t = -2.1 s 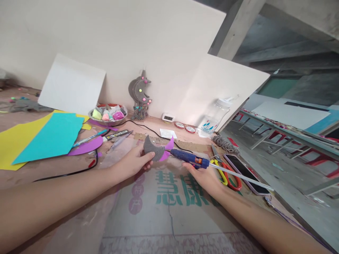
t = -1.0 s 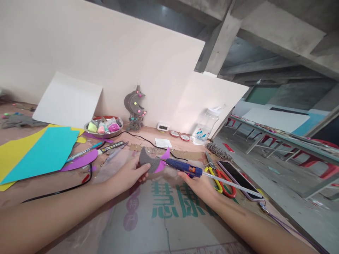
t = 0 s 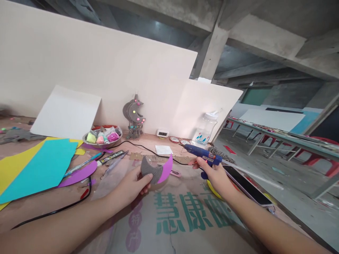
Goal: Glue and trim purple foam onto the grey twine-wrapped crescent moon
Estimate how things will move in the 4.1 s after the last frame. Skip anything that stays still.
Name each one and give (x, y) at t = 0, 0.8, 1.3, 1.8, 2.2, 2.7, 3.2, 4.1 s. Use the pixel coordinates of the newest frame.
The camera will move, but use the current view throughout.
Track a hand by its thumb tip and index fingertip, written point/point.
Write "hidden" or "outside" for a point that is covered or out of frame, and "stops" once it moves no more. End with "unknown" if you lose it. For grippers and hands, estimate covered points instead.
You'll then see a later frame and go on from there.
grey twine and purple foam crescent moon: (157, 173) (155, 170) (151, 164) (152, 170) (156, 174) (155, 176) (157, 174) (157, 183)
blue hot glue gun: (203, 154) (171, 144) stops
grey twine strand: hidden hidden hidden (154, 190) (167, 180) (167, 171) stops
left hand: (154, 175)/(150, 179) (153, 170)/(149, 177) (150, 164)/(147, 170) (152, 168)/(149, 161) (155, 180)/(154, 176) (157, 184)/(151, 178) (154, 181)/(149, 175) (149, 172)/(154, 174)
right hand: (198, 158)/(193, 163) (170, 148)/(174, 151) (177, 159)/(174, 158) (157, 194)/(156, 198) (167, 179)/(162, 183) (169, 171)/(166, 175) (169, 172)/(163, 168) (167, 173)/(167, 176)

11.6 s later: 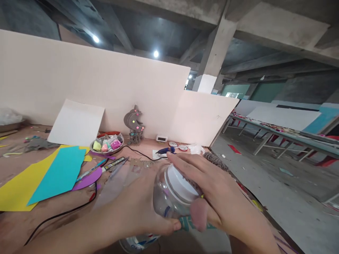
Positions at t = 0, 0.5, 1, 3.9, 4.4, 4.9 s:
clear plastic water bottle: (163, 203) (165, 206) (166, 204) (234, 133) (201, 136) (200, 138)
white bottle lid with strap: (184, 183) (187, 189) (189, 186) (262, 103) (209, 121) (207, 125)
left hand: (177, 221)/(174, 166) (181, 226)/(181, 172) (181, 226)/(184, 171) unknown
right hand: (187, 214)/(173, 157) (179, 204)/(171, 162) (194, 201)/(179, 165) (222, 138)/(259, 122) (198, 134)/(210, 130) (205, 141)/(216, 138)

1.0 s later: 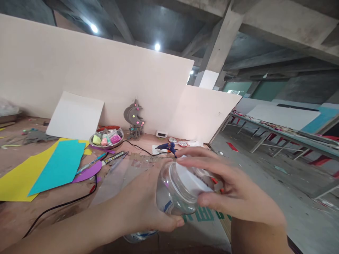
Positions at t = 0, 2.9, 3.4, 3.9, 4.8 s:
grey twine and purple foam crescent moon: hidden (152, 187) (152, 187) (152, 187) (144, 190)
clear plastic water bottle: (167, 198) (237, 130) (202, 133) (201, 135) (201, 137)
white bottle lid with strap: (193, 180) (268, 99) (211, 117) (208, 121) (207, 124)
grey twine strand: hidden (176, 185) (176, 185) (176, 185) (167, 187)
right hand: (196, 195)/(182, 160) (224, 134)/(264, 120) (199, 131)/(211, 127) (206, 137)/(217, 135) (159, 195)/(154, 187)

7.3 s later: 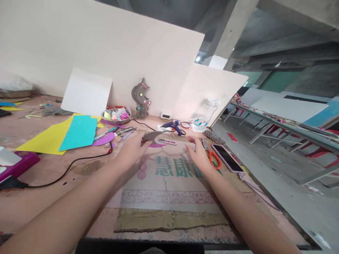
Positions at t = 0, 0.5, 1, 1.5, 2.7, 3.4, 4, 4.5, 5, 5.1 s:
grey twine and purple foam crescent moon: (151, 139) (151, 141) (151, 140) (155, 144) stops
blue hot glue gun: (173, 126) (173, 125) (181, 121) (188, 152) (183, 156) (182, 157) (182, 157) (182, 157) (182, 155) (186, 153)
left hand: (150, 141)/(148, 141) (150, 141)/(148, 140) (149, 139)/(148, 140) (154, 143)/(152, 146) stops
right hand: (186, 144)/(188, 137) (175, 130)/(177, 125) (177, 124)/(177, 129) (182, 156)/(181, 157) (177, 160)/(179, 159) (176, 161)/(177, 161) (176, 160)/(177, 159) (177, 160)/(177, 159) (177, 158)/(177, 155) (179, 155)/(180, 156)

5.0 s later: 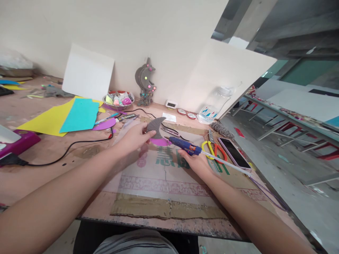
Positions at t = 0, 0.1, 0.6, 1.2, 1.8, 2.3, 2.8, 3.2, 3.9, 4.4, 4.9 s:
grey twine and purple foam crescent moon: (156, 133) (156, 133) (154, 130) (152, 128) (158, 132) (157, 138) (160, 146) (160, 146) (160, 145) (162, 149) (162, 149)
blue hot glue gun: (186, 145) (190, 144) (195, 118) (176, 114) (179, 114) stops
grey twine strand: hidden hidden hidden hidden hidden (178, 142) (177, 140) (177, 142) (172, 145) stops
left hand: (156, 132)/(153, 135) (155, 132)/(153, 135) (153, 128)/(153, 126) (151, 126)/(151, 125) (157, 130)/(155, 130) (157, 134)/(156, 132) (161, 140)/(163, 138) (161, 141)/(162, 138) (161, 140)/(163, 137) (163, 144)/(164, 142) (163, 144)/(166, 140)
right hand: (179, 149)/(180, 145) (183, 146)/(183, 147) (192, 121)/(192, 123) (177, 117)/(179, 116) (178, 141)/(177, 133) (178, 143)/(176, 137) (180, 142)/(178, 138) (185, 140)/(177, 138) (174, 148)/(171, 143) (172, 149)/(171, 150) (175, 146)/(171, 148)

